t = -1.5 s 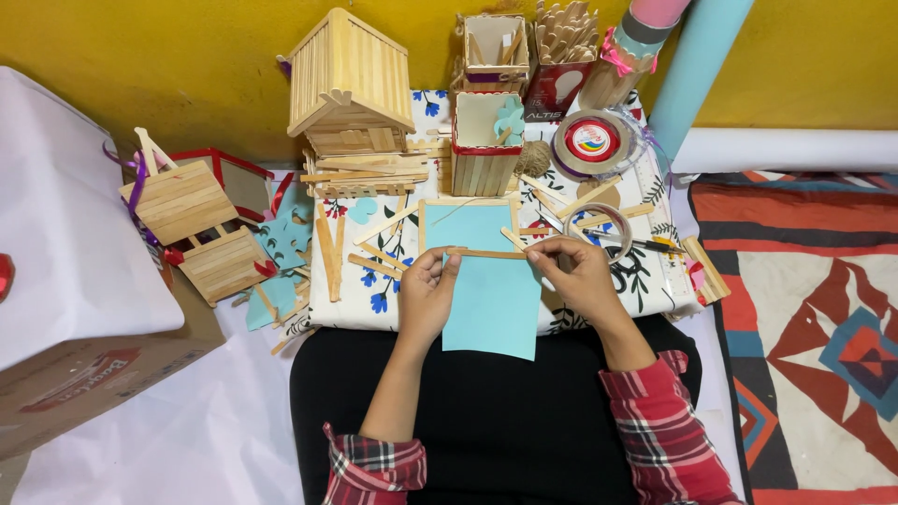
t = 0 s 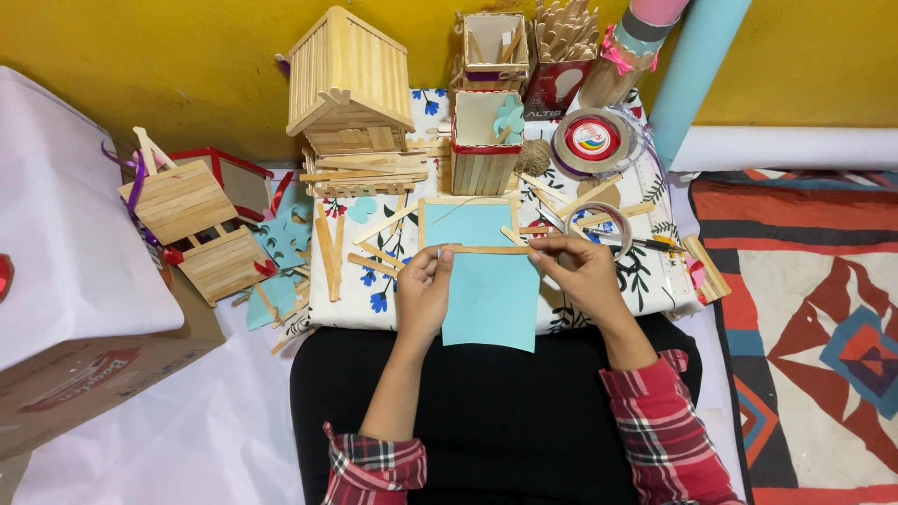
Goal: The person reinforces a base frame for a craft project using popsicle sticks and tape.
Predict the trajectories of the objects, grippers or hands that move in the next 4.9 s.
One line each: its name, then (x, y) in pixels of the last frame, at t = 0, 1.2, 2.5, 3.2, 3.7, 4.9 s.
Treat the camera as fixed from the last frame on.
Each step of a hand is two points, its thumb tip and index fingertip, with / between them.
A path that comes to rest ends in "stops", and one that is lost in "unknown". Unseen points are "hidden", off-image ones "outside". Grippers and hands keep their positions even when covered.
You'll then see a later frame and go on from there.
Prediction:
light blue paper sheet: (491, 300) (487, 301) (496, 307) (497, 320) (497, 325) (485, 308)
wooden popsicle stick: (490, 250) (487, 253) (487, 259) (489, 270) (490, 275) (486, 255)
left hand: (446, 251)/(458, 252) (445, 249)/(458, 267) (469, 265)/(471, 270) (474, 276)/(477, 269) (483, 272)/(482, 279) (465, 264)/(462, 253)
right hand: (526, 260)/(529, 243) (529, 261)/(531, 250) (521, 261)/(518, 261) (511, 266)/(513, 268) (510, 267)/(514, 277) (511, 257)/(511, 250)

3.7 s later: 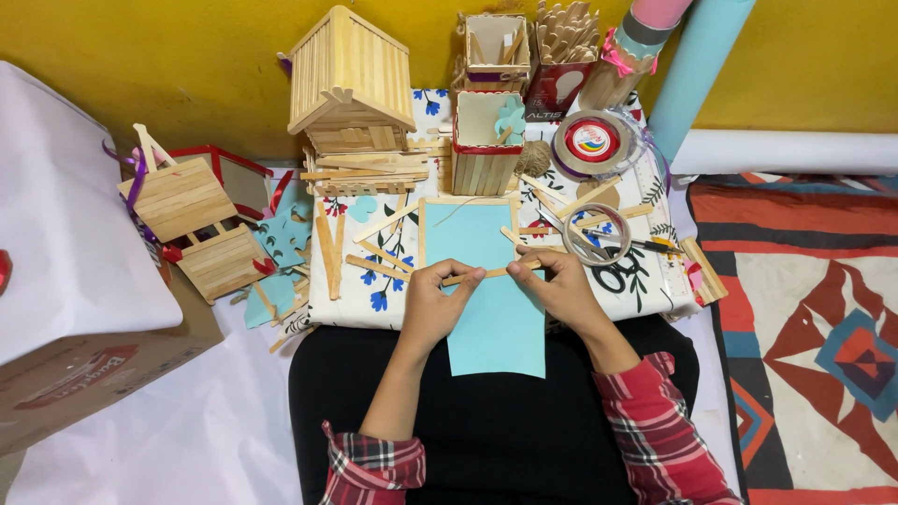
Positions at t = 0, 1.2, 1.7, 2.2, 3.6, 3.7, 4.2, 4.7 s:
light blue paper sheet: (497, 324) (485, 307) (484, 300) stops
wooden popsicle stick: (490, 274) (486, 254) stops
left hand: (483, 271)/(482, 278) (464, 262)/(461, 251) (445, 250)/(454, 249) (446, 248)/(454, 245) (457, 262)/(463, 243) (455, 262)/(461, 242) (453, 256)/(457, 235) (454, 255)/(463, 240)
right hand: (509, 266)/(514, 276) (511, 256)/(511, 249) (522, 258)/(527, 224) (528, 253)/(529, 242) (533, 253)/(534, 238) (533, 251)/(534, 237) (529, 248)/(530, 234) (525, 257)/(524, 248)

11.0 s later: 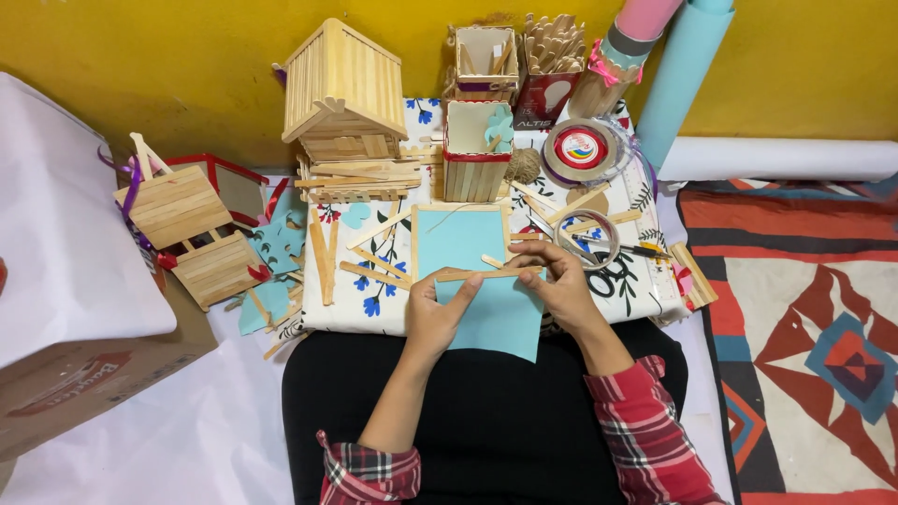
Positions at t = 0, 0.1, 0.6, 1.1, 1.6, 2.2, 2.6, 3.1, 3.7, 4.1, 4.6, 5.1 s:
light blue paper sheet: (495, 316) (494, 312) (479, 297) (452, 251) (496, 276) (480, 274) (480, 274) (480, 274) (480, 274) (480, 274) (499, 276) (506, 276)
wooden popsicle stick: (485, 274) (480, 274) (467, 252) (406, 227) (469, 237) (467, 231) (467, 231) (467, 231) (467, 231) (467, 231) (473, 234) (485, 240)
wooden popsicle stick: hidden hidden hidden (530, 258) (548, 253) (520, 271) (527, 268) (502, 269) (491, 275) (496, 275) (513, 255) (486, 266)
left hand: (479, 278)/(480, 284) (482, 279)/(481, 286) (436, 268)/(436, 272) (389, 258)/(395, 261) (472, 263)/(439, 230) (505, 301)/(508, 292) (472, 267)/(476, 267) (449, 266)/(464, 260) (450, 263)/(445, 259) (454, 268)/(455, 260) (471, 276)/(445, 250) (447, 274)/(449, 263)
right hand: (514, 270)/(512, 248) (515, 266)/(518, 273) (545, 238)/(548, 217) (531, 261)/(535, 263) (552, 249)/(547, 251) (534, 259)/(527, 258) (528, 277)/(509, 282) (551, 268)/(529, 287) (522, 294)/(510, 276) (516, 283)/(503, 270) (523, 266)/(526, 259) (507, 289)/(505, 279)

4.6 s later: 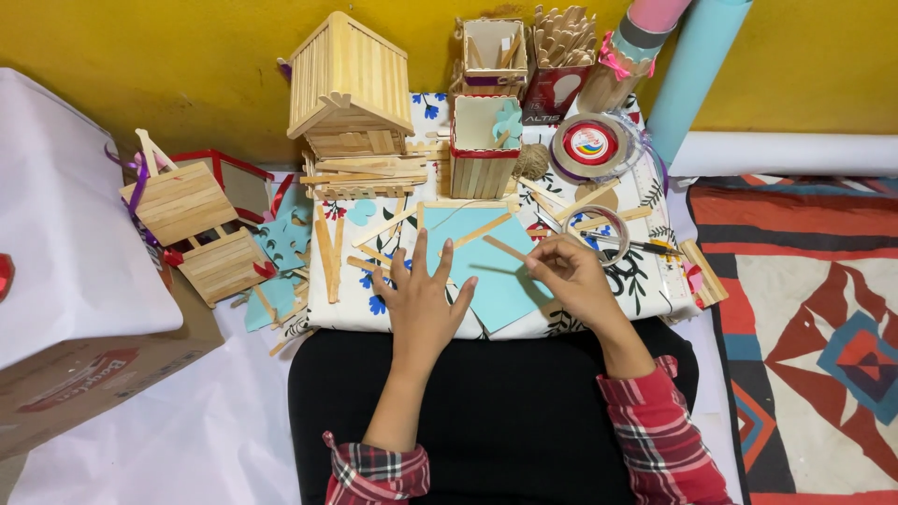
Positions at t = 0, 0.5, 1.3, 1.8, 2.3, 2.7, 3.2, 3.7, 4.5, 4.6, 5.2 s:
wooden popsicle stick: (516, 254) (490, 265) (491, 295) (488, 296) (488, 294) (485, 294) stops
left hand: (474, 275)/(448, 248) (450, 272)/(452, 261) (477, 294)/(454, 271) (471, 288)/(451, 273) (474, 285)/(462, 273) (474, 285)/(457, 268) (475, 286)/(459, 272) (477, 286)/(459, 270) (475, 287)/(461, 282) stops
right hand: (527, 265)/(530, 258) (511, 287)/(508, 278) (515, 308)/(510, 304) (511, 306)/(506, 303) (507, 308)/(505, 305) (502, 309)/(500, 299) (496, 312)/(493, 297) stops

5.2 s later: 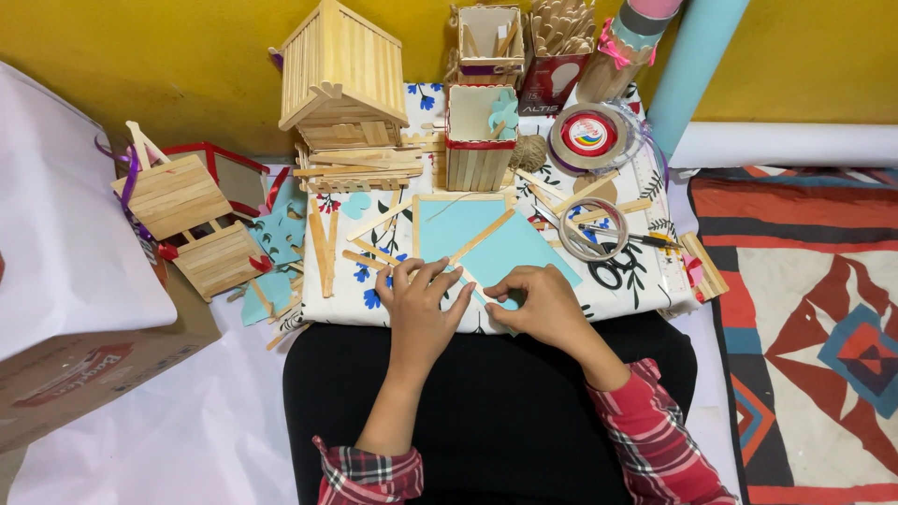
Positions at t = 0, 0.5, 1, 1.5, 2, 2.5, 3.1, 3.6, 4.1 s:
right hand: (492, 307)/(490, 295) (492, 306)/(491, 296) (492, 305)/(491, 294) (492, 306)/(489, 295) (516, 324)/(501, 300) (516, 335)/(500, 307) (515, 338)/(495, 303) (503, 331)/(490, 295) (506, 310)/(496, 282)

